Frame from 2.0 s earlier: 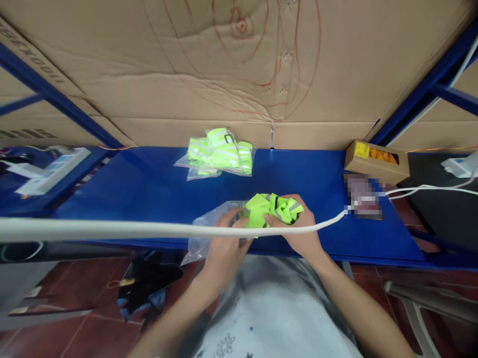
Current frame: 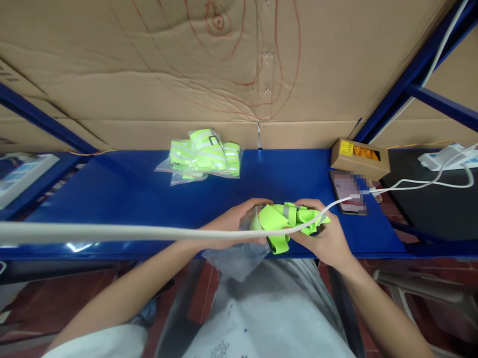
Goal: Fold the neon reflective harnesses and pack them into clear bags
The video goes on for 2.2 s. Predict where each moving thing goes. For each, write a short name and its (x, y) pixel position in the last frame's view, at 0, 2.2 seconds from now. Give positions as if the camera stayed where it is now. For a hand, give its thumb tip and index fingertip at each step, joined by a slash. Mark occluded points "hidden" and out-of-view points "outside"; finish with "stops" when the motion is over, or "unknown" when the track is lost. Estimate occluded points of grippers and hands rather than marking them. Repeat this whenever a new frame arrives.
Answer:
neon yellow reflective harness: (288, 223) (302, 340)
right hand: (287, 230)/(294, 207) (321, 338)/(290, 312)

